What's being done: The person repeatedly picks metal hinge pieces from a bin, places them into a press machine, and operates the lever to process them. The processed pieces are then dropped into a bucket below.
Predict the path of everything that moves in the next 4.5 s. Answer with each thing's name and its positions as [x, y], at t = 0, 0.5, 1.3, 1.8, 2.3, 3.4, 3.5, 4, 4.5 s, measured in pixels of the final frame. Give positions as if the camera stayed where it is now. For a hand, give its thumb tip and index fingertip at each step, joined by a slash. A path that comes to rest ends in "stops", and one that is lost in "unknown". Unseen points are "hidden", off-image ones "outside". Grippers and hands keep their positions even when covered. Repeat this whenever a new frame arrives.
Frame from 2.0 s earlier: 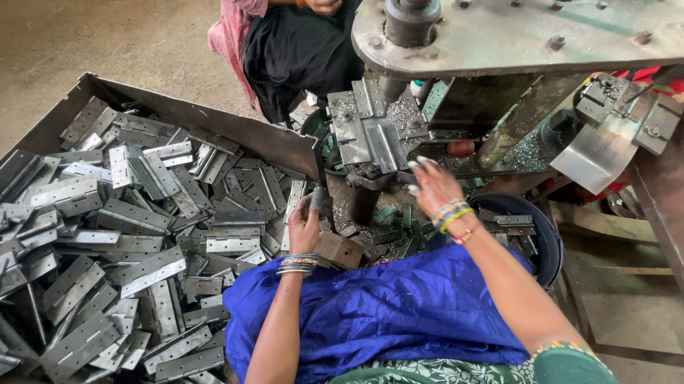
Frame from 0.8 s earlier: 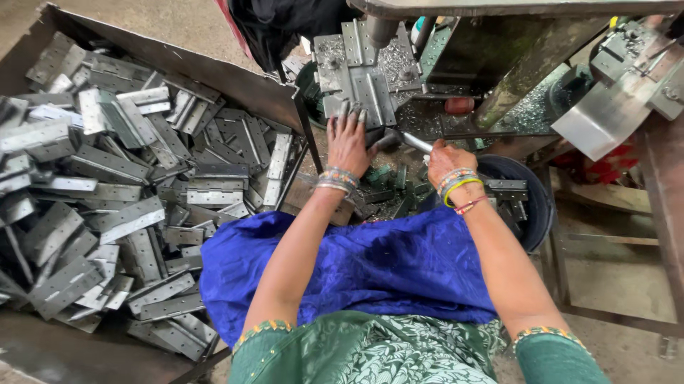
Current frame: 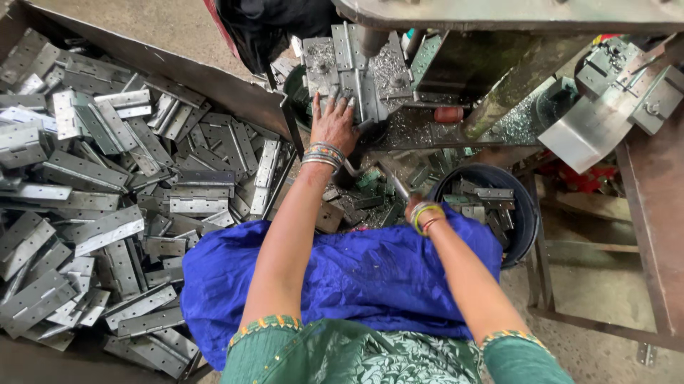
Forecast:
metal press lever handle: [399, 187] [409, 170] [410, 161] [406, 159] [408, 163] [408, 168] [408, 169] [400, 178] [402, 182]
steel hinge with holes: [358, 96] [358, 92] [358, 94] [356, 95] [356, 84] [353, 71] [353, 71] [351, 65] [348, 58]
left hand: [358, 130]/[351, 103] [357, 128]/[350, 105] [363, 128]/[354, 109] [360, 131]/[351, 109] [356, 119]/[350, 101] [365, 116]/[349, 92] [366, 112]/[349, 90] [362, 113]/[348, 85] [361, 99]/[344, 73]
right hand: [406, 207]/[411, 203] [437, 174]/[436, 168] [423, 167]/[425, 170] [420, 168]/[424, 166] [424, 176]/[430, 169] [423, 175]/[421, 182] [420, 177]/[419, 184] [409, 191]/[412, 196] [401, 191]/[405, 194]

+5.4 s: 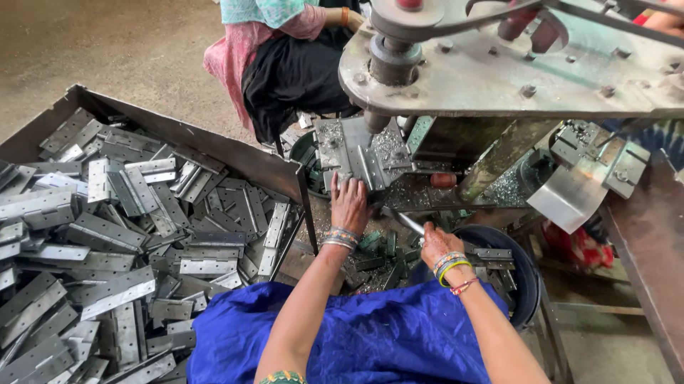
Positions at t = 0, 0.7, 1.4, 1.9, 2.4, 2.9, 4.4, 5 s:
steel hinge with holes: [364, 167] [371, 169] [356, 162] [364, 172] [391, 215] [360, 240] [368, 175] [369, 173]
left hand: [375, 207]/[360, 182] [361, 188]/[362, 174] [368, 186]/[364, 166] [364, 188]/[364, 172] [370, 230]/[377, 218] [337, 253]/[340, 243] [331, 249]/[320, 238] [367, 198]/[359, 182]
right hand: [427, 240]/[430, 231] [384, 229]/[398, 185] [330, 211]/[349, 150] [335, 220]/[343, 185] [391, 241]/[397, 199] [377, 243]/[373, 224] [377, 211]/[370, 191] [422, 232]/[429, 222]

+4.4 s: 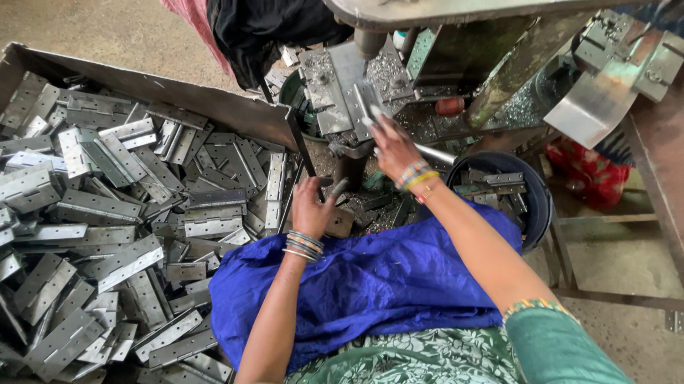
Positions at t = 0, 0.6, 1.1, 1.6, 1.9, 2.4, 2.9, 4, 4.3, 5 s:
metal press lever handle: [434, 154] [426, 148] [422, 179] [430, 171] [420, 183] [429, 168] [419, 182] [432, 163] [415, 178] [425, 151]
steel hinge with holes: [369, 105] [370, 102] [365, 99] [367, 100] [369, 94] [362, 89] [363, 85] [357, 61] [356, 55] [352, 60]
left hand: [337, 192]/[324, 181] [370, 131]/[358, 114] [369, 129]/[357, 112] [375, 125]/[359, 107] [372, 128]/[360, 105] [365, 117]/[357, 99] [376, 130]/[360, 106] [376, 100]/[353, 78] [376, 100]/[353, 77] [216, 189]/[211, 178]
right hand: [382, 144]/[372, 122] [432, 161]/[439, 150] [425, 191]/[430, 180] [430, 184]/[432, 164] [415, 197]/[420, 188] [433, 183]/[438, 168] [431, 208]/[426, 193] [445, 178]/[447, 166] [415, 205]/[419, 199] [434, 159]/[444, 147]

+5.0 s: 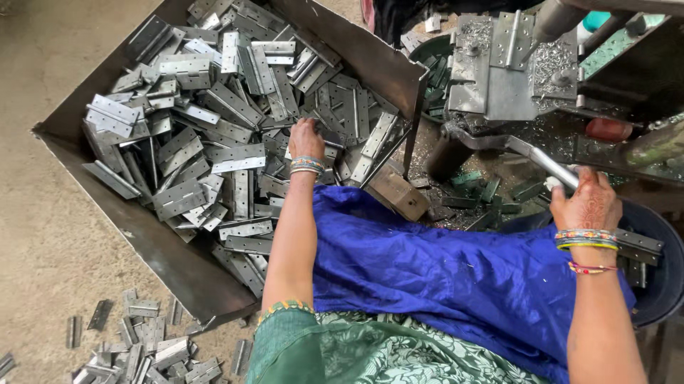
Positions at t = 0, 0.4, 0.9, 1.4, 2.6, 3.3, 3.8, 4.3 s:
metal press lever handle: [554, 169] [546, 166] [576, 180] [576, 180] [576, 180] [557, 165] [548, 190] [526, 197]
steel hinge with holes: [318, 137] [327, 131] [339, 124] [413, 165] [503, 91] [506, 94] [504, 89] [507, 84]
left hand: [319, 129]/[318, 118] [337, 130]/[337, 124] [328, 123]/[323, 116] [391, 161]/[392, 155] [413, 171]/[403, 155] [510, 133]/[492, 107] [499, 124]/[495, 96] [498, 122]/[497, 90]
right hand: [555, 184]/[575, 175] [550, 188]/[569, 173] [531, 189]/[562, 164] [412, 217]/[408, 188] [505, 131]/[488, 104] [556, 186]/[568, 176] [543, 201]/[552, 200] [516, 221]/[523, 223]

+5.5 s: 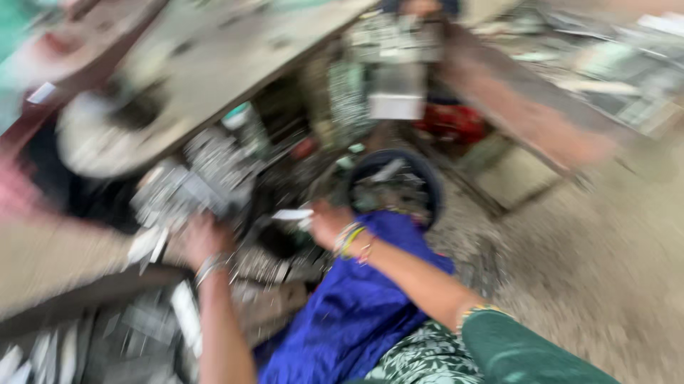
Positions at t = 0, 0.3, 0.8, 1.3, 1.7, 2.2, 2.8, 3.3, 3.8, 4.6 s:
metal press lever handle: [296, 214] [277, 224] [284, 224] [291, 214] [307, 216] [309, 223] [306, 214] [310, 227] [308, 209] [306, 207]
steel hinge with holes: [201, 194] [199, 194] [196, 193] [193, 192] [211, 187] [206, 185] [204, 183] [197, 174] [185, 169] [217, 191]
left hand: [218, 219]/[204, 204] [239, 210]/[227, 213] unknown
right hand: [311, 224]/[312, 214] [291, 228]/[292, 220] [299, 228]/[297, 221] [304, 224]/[308, 219] [320, 220]/[327, 217] [335, 238]/[337, 230] [330, 225]/[328, 216] [326, 236]/[331, 230] [337, 204]/[334, 201] [331, 209]/[331, 204]

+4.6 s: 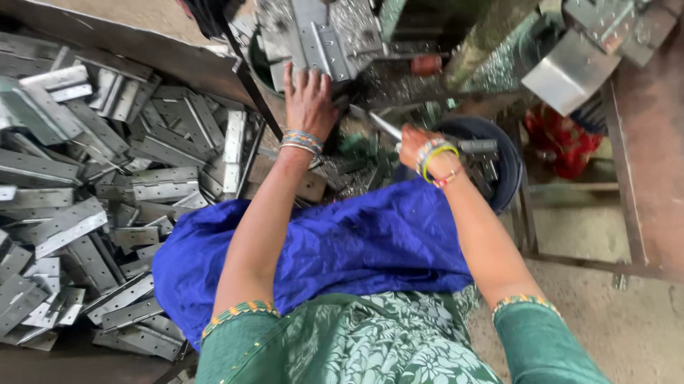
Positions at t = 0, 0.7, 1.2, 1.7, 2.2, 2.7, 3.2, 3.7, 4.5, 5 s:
metal press lever handle: [387, 127] [394, 123] [400, 120] [382, 111] [376, 148] [388, 127] [378, 144] [379, 144] [376, 144] [382, 140]
steel hinge with holes: [323, 51] [362, 102] [326, 60] [326, 53] [323, 48] [319, 39] [318, 34] [314, 16] [318, 16] [312, 1]
left hand: [339, 103]/[322, 73] [337, 117]/[334, 100] [309, 105]/[298, 84] [336, 75]/[320, 60] [331, 85]/[320, 62] [326, 67]/[317, 51] [336, 80]/[317, 54] [336, 70]/[315, 39] [340, 76]/[319, 42] [340, 49]/[312, 21]
right hand: [407, 144]/[408, 140] [379, 120]/[389, 75] [335, 78]/[319, 63] [399, 124]/[406, 108] [382, 170]/[386, 163] [406, 149]/[407, 150] [387, 161]/[390, 161] [390, 167]/[394, 164] [387, 163]/[392, 157] [397, 159]/[400, 149]

